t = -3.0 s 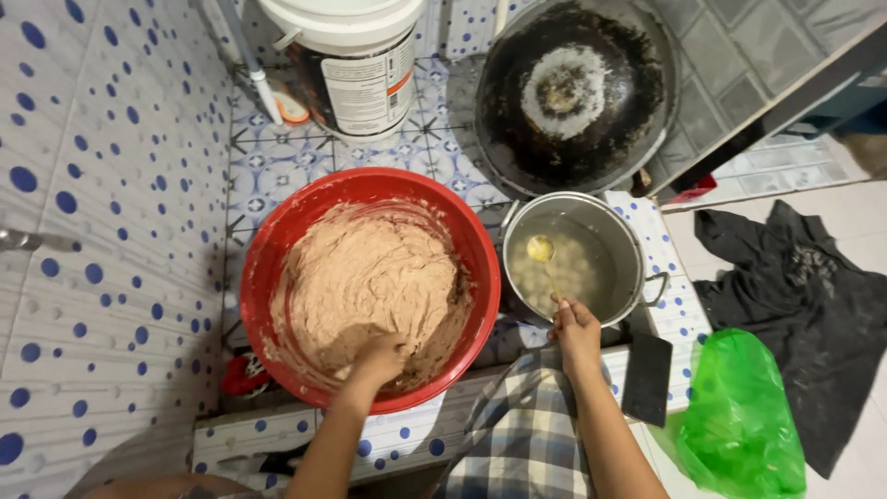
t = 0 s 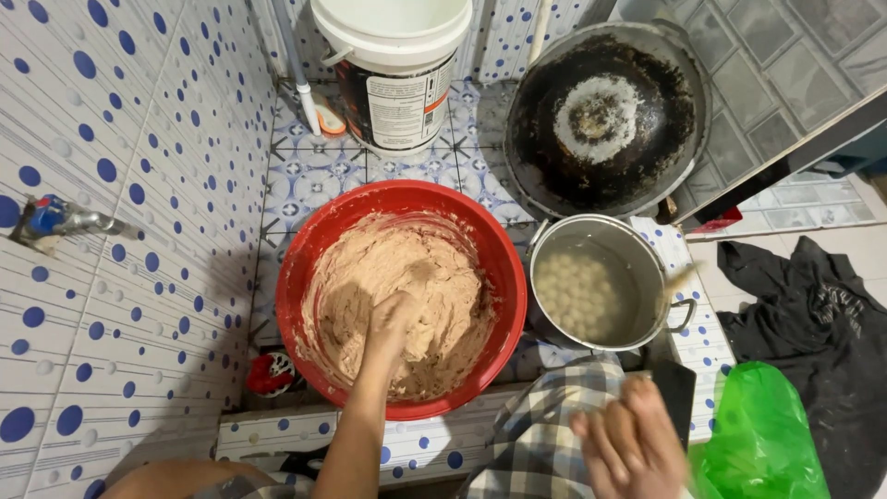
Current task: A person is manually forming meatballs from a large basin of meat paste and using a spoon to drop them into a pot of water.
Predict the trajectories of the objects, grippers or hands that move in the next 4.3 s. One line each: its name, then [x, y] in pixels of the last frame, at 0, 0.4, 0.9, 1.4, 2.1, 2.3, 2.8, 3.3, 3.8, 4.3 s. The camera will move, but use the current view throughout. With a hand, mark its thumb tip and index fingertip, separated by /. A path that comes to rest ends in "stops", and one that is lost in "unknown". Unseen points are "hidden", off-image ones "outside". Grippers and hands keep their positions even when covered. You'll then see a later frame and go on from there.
gold spoon: [671, 291] [571, 296] [552, 301] [550, 299] [547, 298] [547, 298] [546, 297] [504, 292] [475, 298] [471, 307]
pale meatball: hidden [406, 309] [415, 310] [425, 312] [422, 314] [431, 311] [426, 315] [442, 310] [436, 312] [438, 318]
left hand: [407, 297]/[417, 301] [440, 321]/[423, 308] [451, 311]/[446, 300] [461, 322]/[445, 325] [456, 323]/[441, 325] [447, 315]/[448, 313] [451, 328]/[443, 323] [466, 328]/[454, 306] [467, 324]/[451, 327] [466, 327]/[452, 317]
right hand: [642, 397]/[632, 397] [563, 347]/[554, 352] [553, 337]/[543, 345] [551, 336]/[542, 345] [549, 334]/[540, 344] [549, 335]/[541, 343] [548, 335]/[539, 344] [532, 342]/[521, 335] [517, 342]/[507, 323] [512, 349]/[500, 331]

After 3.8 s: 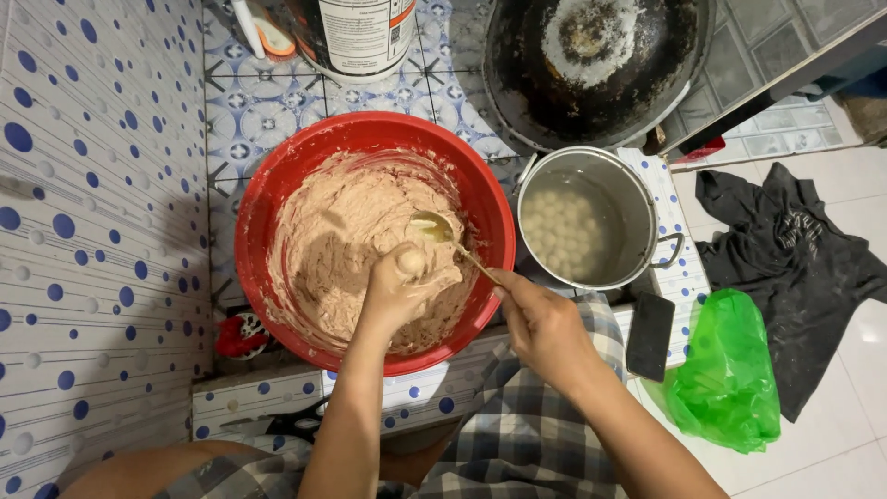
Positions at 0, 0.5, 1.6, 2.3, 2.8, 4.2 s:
gold spoon: [455, 245] [451, 256] [515, 260] [555, 229] [537, 229] [554, 232]
pale meatball: [410, 259] [412, 266] [496, 245] [539, 213] hidden hidden
left hand: [445, 272]/[427, 276] [444, 275]/[429, 264] [383, 293]/[382, 287] [350, 318]/[340, 311] [322, 265]/[319, 258] [346, 185]/[340, 167]
right hand: [503, 294]/[492, 273] [498, 301]/[484, 282] [561, 290]/[550, 294] [579, 264]/[569, 258] [561, 261]/[551, 253] [571, 273]/[567, 259]

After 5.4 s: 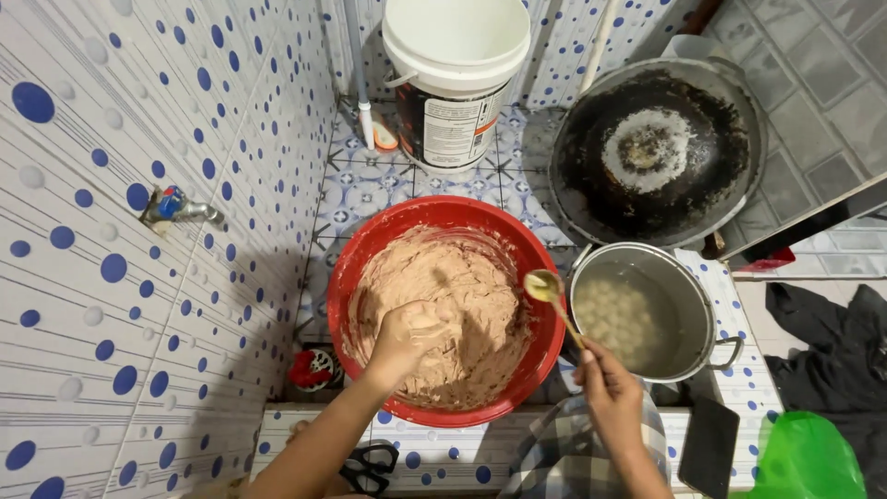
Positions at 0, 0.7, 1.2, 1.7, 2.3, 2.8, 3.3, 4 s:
gold spoon: [557, 306] [488, 309] [454, 319] [458, 356] [623, 330] [476, 356] [423, 341] [401, 358]
black-handled scissors: [363, 467] [363, 467] [363, 467] [363, 467] [363, 467] [363, 467] [363, 467] [392, 491]
pale meatball: [423, 317] [419, 318] [420, 319] [434, 342] [610, 334] hidden hidden hidden
left hand: [446, 334]/[442, 321] [447, 334]/[440, 312] [446, 337]/[440, 323] [415, 358]/[419, 352] [434, 363]/[425, 365] [453, 352]/[452, 347] [367, 340]/[374, 335] [347, 359]/[357, 353]
right hand: [586, 358]/[579, 339] [530, 363]/[521, 336] [507, 380]/[493, 344] [504, 380]/[489, 374] [643, 355]/[635, 345] [522, 377]/[508, 370] [401, 476]/[403, 467] outside/[425, 484]

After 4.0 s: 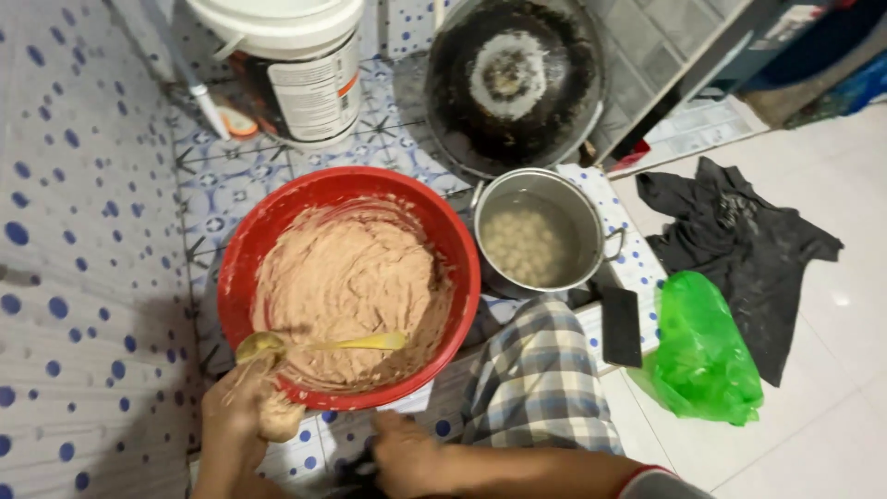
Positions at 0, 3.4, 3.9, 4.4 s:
gold spoon: [322, 347] hidden hidden [437, 224]

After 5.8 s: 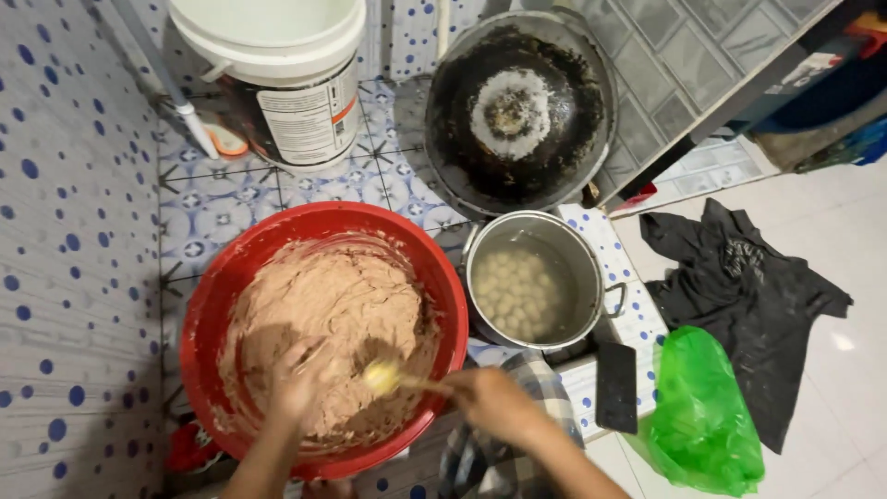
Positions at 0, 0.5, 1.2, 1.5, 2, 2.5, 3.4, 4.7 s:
gold spoon: [406, 380] [509, 302] [514, 289] [511, 291] [511, 289] [513, 289] [400, 328] [536, 294]
pale meatball: hidden [336, 361] [330, 357] [333, 358] [339, 361] [345, 361] [355, 360] [521, 288]
left hand: [329, 352]/[330, 340] [356, 370]/[347, 359] [366, 366]/[349, 367] [354, 359]/[354, 356] [368, 363]/[356, 365] [377, 364]/[360, 355] [378, 371]/[373, 358] [365, 383]/[359, 387]
right hand: [464, 396]/[444, 390] [535, 315]/[529, 318] [536, 317]/[530, 312] [532, 319]/[526, 316] [533, 318]/[528, 314] [535, 317]/[530, 314] [459, 364]/[442, 342] [561, 316]/[556, 311]

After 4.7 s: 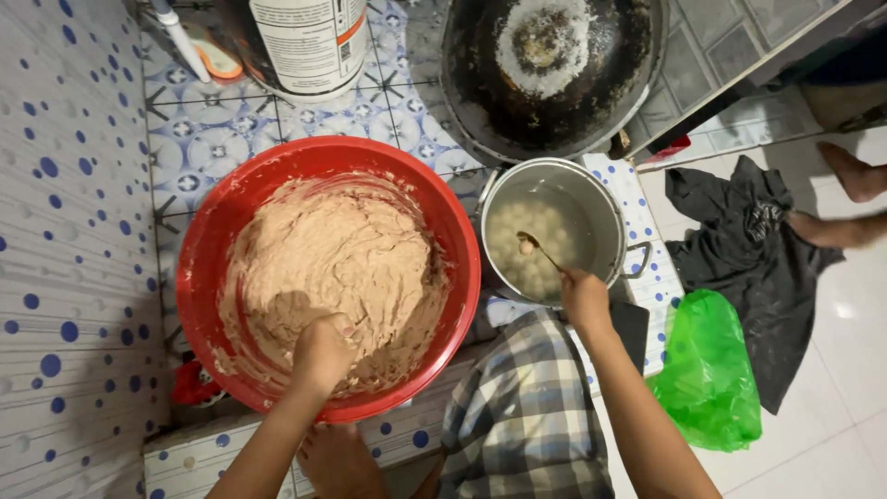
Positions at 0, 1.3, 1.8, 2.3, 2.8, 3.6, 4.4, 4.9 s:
gold spoon: [542, 254] [415, 305] [422, 274] [422, 274] [422, 274] [421, 275] [421, 275] [392, 302]
pale meatball: hidden hidden [337, 305] [352, 316] [347, 313] [346, 314] [347, 316] [358, 313]
left hand: [357, 338]/[350, 341] [321, 316]/[306, 295] [366, 316]/[352, 313] [387, 324]/[373, 312] [378, 308]/[372, 303] [378, 315]/[371, 302] [383, 312]/[372, 302] [391, 328]/[376, 307]
right hand: [567, 279]/[561, 273] [454, 325]/[445, 320] [455, 298]/[447, 296] [455, 299]/[448, 294] [455, 298]/[449, 294] [455, 299]/[448, 295] [456, 300]/[449, 294] [451, 343]/[437, 320]

